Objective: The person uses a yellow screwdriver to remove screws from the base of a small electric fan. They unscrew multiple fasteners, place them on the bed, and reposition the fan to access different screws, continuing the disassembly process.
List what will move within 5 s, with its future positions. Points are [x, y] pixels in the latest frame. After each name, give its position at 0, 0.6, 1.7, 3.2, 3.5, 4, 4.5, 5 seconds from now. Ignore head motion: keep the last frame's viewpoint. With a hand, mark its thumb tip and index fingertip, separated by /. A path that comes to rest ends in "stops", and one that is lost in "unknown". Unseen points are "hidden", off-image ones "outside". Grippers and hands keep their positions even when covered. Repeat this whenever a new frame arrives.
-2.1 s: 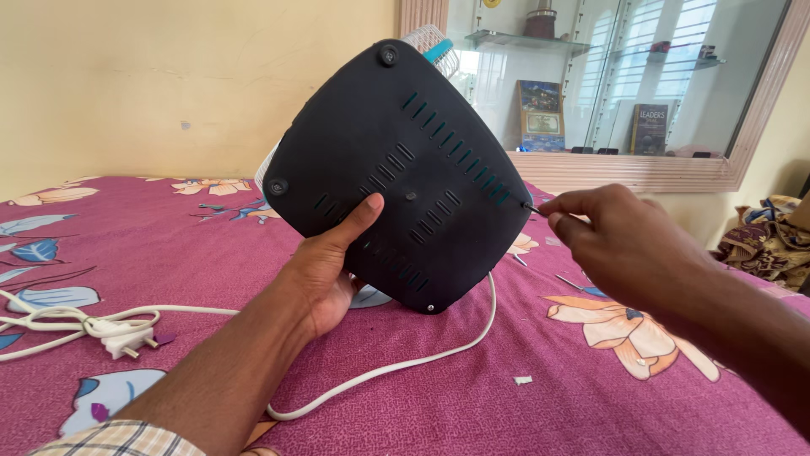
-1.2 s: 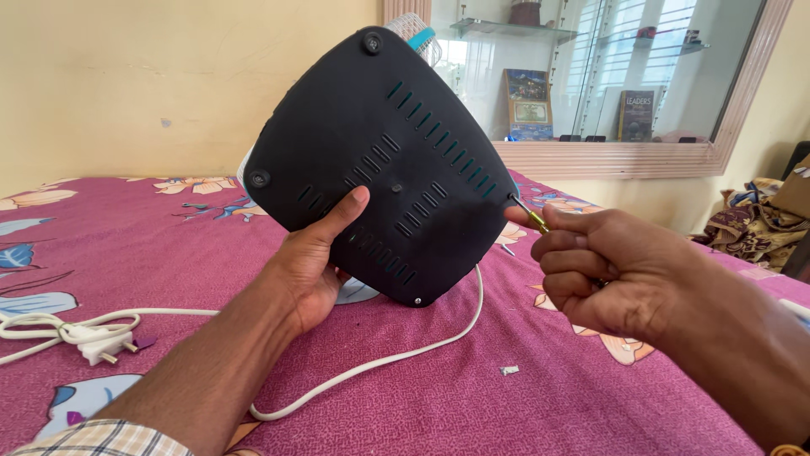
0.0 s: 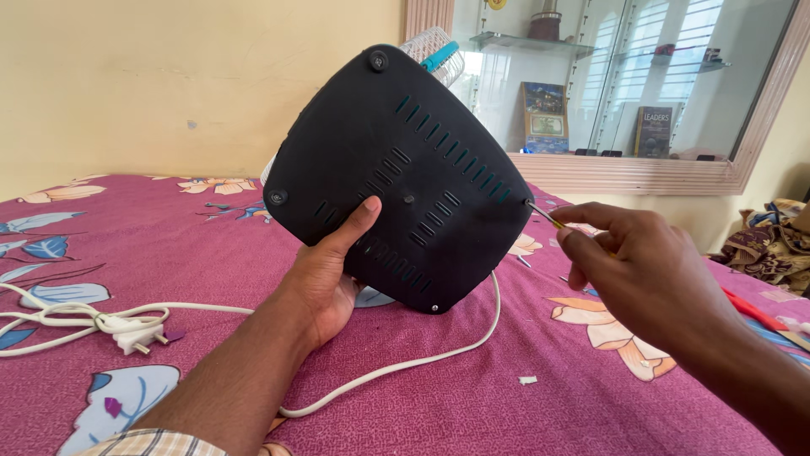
small electric fan with black base: [399, 179] [401, 180] [398, 180] [379, 177] [367, 173] [380, 177] [344, 179] [309, 181]
yellow screwdriver: [559, 227] [559, 222] [565, 242] [524, 294] [546, 314] stops
left hand: [373, 205]/[369, 200] [374, 206]/[372, 202] [377, 206]/[382, 205] [332, 183]/[340, 200] [280, 172]/[318, 196] [288, 180]/[322, 209] [223, 172]/[287, 191] [168, 176]/[244, 192]
right hand: [568, 239]/[562, 218] [576, 236]/[570, 222] [573, 223]/[538, 234] [522, 304]/[530, 291] [553, 186]/[538, 209] [483, 212]/[466, 209] [449, 229]/[441, 210] [405, 251]/[410, 208]

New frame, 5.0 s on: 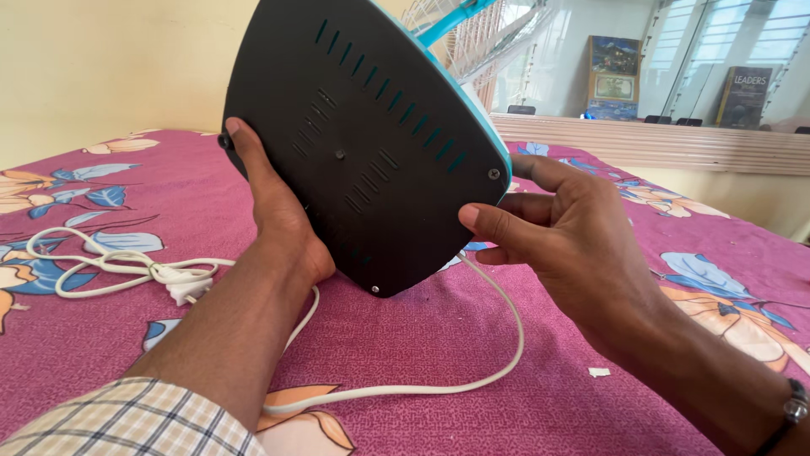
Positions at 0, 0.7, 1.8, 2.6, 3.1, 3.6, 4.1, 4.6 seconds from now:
small electric fan with black base: [367, 137] [359, 134] [361, 136] [367, 133] [376, 139] [394, 142] [386, 139] [429, 127]
left hand: [230, 129]/[300, 151] [217, 122]/[332, 133] [209, 117]/[329, 133] [217, 123]/[326, 130] [245, 147]/[260, 181] [268, 161]/[302, 183] [245, 156]/[213, 169] [439, 108]/[448, 70]
right hand: [470, 214]/[475, 168] [508, 135]/[499, 118] [470, 131]/[485, 150] [512, 200]/[521, 181] [580, 229]/[569, 231] [554, 219]/[534, 218] [598, 274]/[617, 252] [599, 287]/[607, 277]

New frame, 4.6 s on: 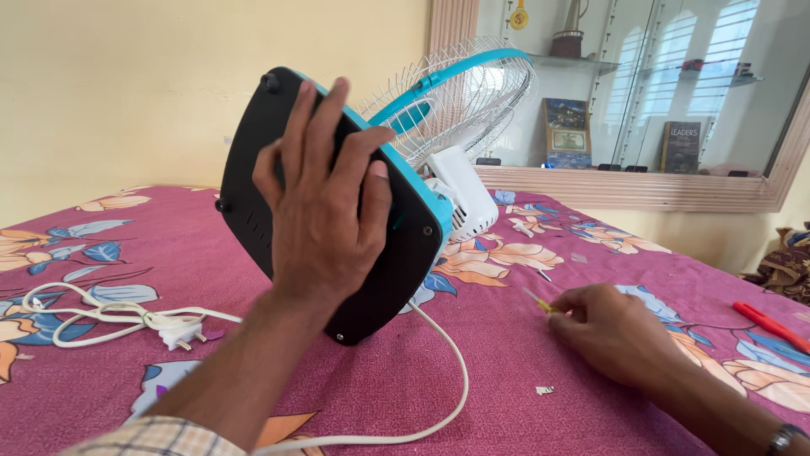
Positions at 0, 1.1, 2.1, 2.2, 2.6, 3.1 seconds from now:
small electric fan with black base: [373, 184] [360, 199] [369, 207] [368, 206] [382, 206] [379, 200]
yellow screwdriver: [547, 308] [560, 255] [509, 285] [506, 285] [516, 288] [529, 281]
left hand: [381, 168]/[387, 136] [476, 194]/[444, 165] [479, 158]/[439, 164] [478, 156]/[427, 166] [491, 152]/[421, 180] [491, 141]/[434, 182]
right hand: [546, 316]/[555, 307] [554, 263]/[550, 240] [512, 289]/[494, 279] [511, 284]/[486, 287] [515, 267]/[479, 274] [508, 262]/[479, 278]

